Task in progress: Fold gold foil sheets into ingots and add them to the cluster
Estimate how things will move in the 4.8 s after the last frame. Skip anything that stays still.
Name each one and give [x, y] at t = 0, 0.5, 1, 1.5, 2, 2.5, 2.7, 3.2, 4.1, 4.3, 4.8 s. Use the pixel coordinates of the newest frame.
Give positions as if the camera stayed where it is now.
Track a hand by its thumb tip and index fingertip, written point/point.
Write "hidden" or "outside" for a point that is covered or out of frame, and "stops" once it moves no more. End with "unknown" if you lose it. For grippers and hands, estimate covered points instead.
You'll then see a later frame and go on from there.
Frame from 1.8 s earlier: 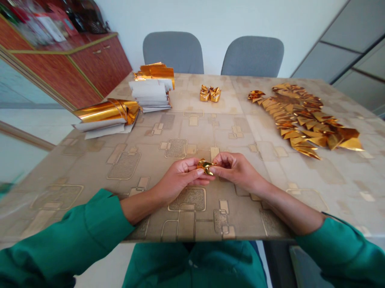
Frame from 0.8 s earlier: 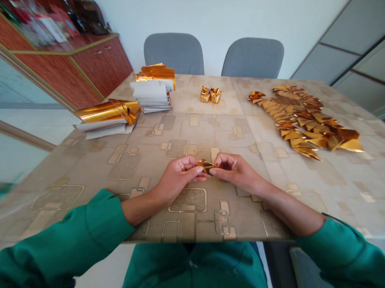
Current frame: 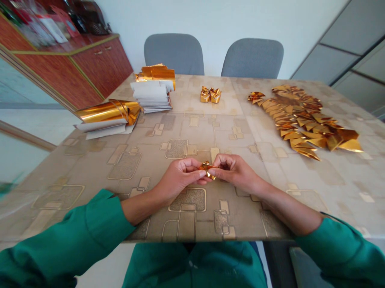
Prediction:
small folded gold foil ingot: [208, 170] [208, 170] [207, 168] [207, 169] [206, 170] [206, 168] [206, 166] [205, 166] [205, 166] [208, 159] [206, 157]
left hand: [210, 172]/[206, 170] [209, 170]/[205, 172] [207, 168]/[203, 170] [207, 167]/[206, 168] [206, 165]/[204, 166] [206, 166]/[204, 164] [206, 169]/[201, 164] [204, 166]/[200, 164] [207, 168]/[203, 161] [203, 161]/[200, 158] [205, 161]/[201, 163]
right hand: [209, 171]/[216, 175] [208, 172]/[219, 175] [210, 168]/[217, 173] [209, 171]/[217, 175] [209, 171]/[215, 176] [211, 168]/[215, 173] [210, 171]/[213, 169] [210, 170]/[216, 172] [211, 167]/[216, 171] [215, 160]/[223, 167] [213, 161]/[219, 166]

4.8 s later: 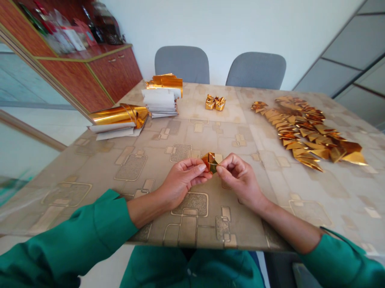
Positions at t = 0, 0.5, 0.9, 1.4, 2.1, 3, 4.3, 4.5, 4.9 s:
small folded gold foil ingot: [210, 162] [211, 164] [209, 162] [210, 164] [209, 167] [209, 170] [211, 173] stops
left hand: [209, 166]/[204, 168] [208, 165]/[205, 162] [207, 164]/[202, 164] [210, 168]/[201, 169] [211, 171]/[213, 171] [213, 175]/[215, 173] [214, 176]/[212, 177] [215, 176]/[214, 176] [213, 171]/[214, 174]
right hand: [217, 167]/[222, 172] [216, 169]/[222, 174] [214, 169]/[220, 171] [215, 169]/[220, 173] [213, 169]/[221, 172] [212, 170]/[220, 177] [210, 173]/[220, 179] [212, 174]/[222, 180] [213, 172]/[221, 180]

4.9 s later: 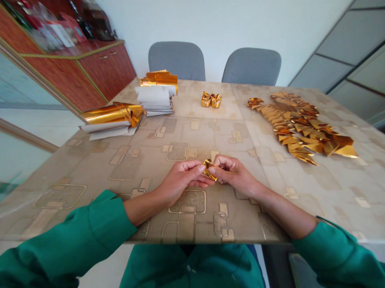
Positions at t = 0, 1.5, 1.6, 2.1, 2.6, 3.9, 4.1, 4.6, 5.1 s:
small folded gold foil ingot: [209, 170] [208, 162] [208, 162] [207, 163] [207, 162] [208, 183] [211, 179] [210, 176] [206, 173]
left hand: [210, 168]/[211, 171] [205, 165]/[199, 164] [206, 165]/[201, 166] [205, 164]/[201, 164] [206, 164]/[201, 165] [209, 181]/[205, 178] [209, 180]/[206, 175] [206, 172]/[201, 171] [206, 171]/[208, 162]
right hand: [210, 169]/[218, 176] [212, 167]/[217, 171] [213, 167]/[219, 172] [212, 168]/[216, 173] [211, 168]/[215, 172] [217, 173]/[218, 181] [215, 172]/[220, 179] [216, 168]/[224, 180] [215, 167]/[215, 175]

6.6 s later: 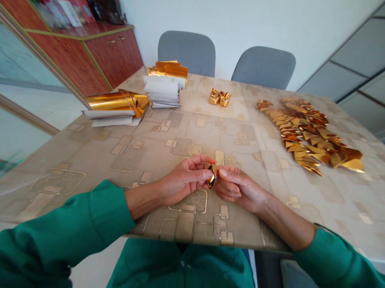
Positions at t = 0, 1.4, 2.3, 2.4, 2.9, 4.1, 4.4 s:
right hand: [219, 170]/[224, 182] [215, 170]/[217, 180] [219, 167]/[222, 181] [219, 167]/[220, 180] [216, 167]/[221, 180] [221, 165]/[223, 173] [220, 166]/[226, 178]

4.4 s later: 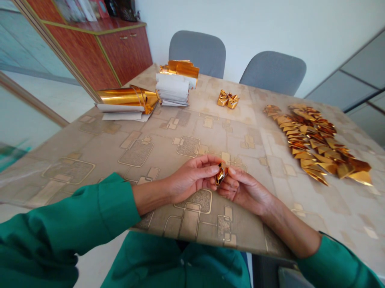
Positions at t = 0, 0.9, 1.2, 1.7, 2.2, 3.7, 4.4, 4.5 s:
left hand: [222, 170]/[223, 165] [223, 173]/[224, 167] [223, 175]/[226, 165] [222, 174]/[225, 167] [222, 175]/[224, 166] [224, 174]/[221, 170] [225, 174]/[222, 173] [225, 175]/[222, 174]
right hand: [229, 167]/[234, 180] [236, 167]/[226, 177] [229, 176]/[224, 174] [232, 173]/[238, 184] [228, 172]/[230, 181] [223, 178]/[222, 183] [222, 174]/[225, 185] [220, 176]/[225, 185]

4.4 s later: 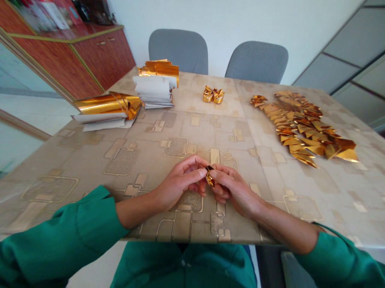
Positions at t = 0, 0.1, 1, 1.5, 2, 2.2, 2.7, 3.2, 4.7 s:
small folded gold foil ingot: [210, 176] [210, 176] [213, 172] [211, 167] [209, 162] [210, 162] [210, 167] [210, 173] [205, 157]
left hand: [210, 171]/[209, 170] [210, 172]/[209, 171] [209, 170]/[209, 167] [209, 171]/[209, 163] [208, 169]/[201, 158] [207, 170]/[202, 158] [207, 168]/[206, 161] [211, 176]/[211, 170] [203, 158]/[201, 154]
right hand: [207, 171]/[213, 181] [205, 173]/[212, 182] [212, 175]/[211, 178] [215, 163]/[213, 176] [210, 172]/[210, 158] [210, 170]/[210, 161] [216, 172]/[208, 163] [209, 174]/[209, 166] [214, 167]/[213, 154]

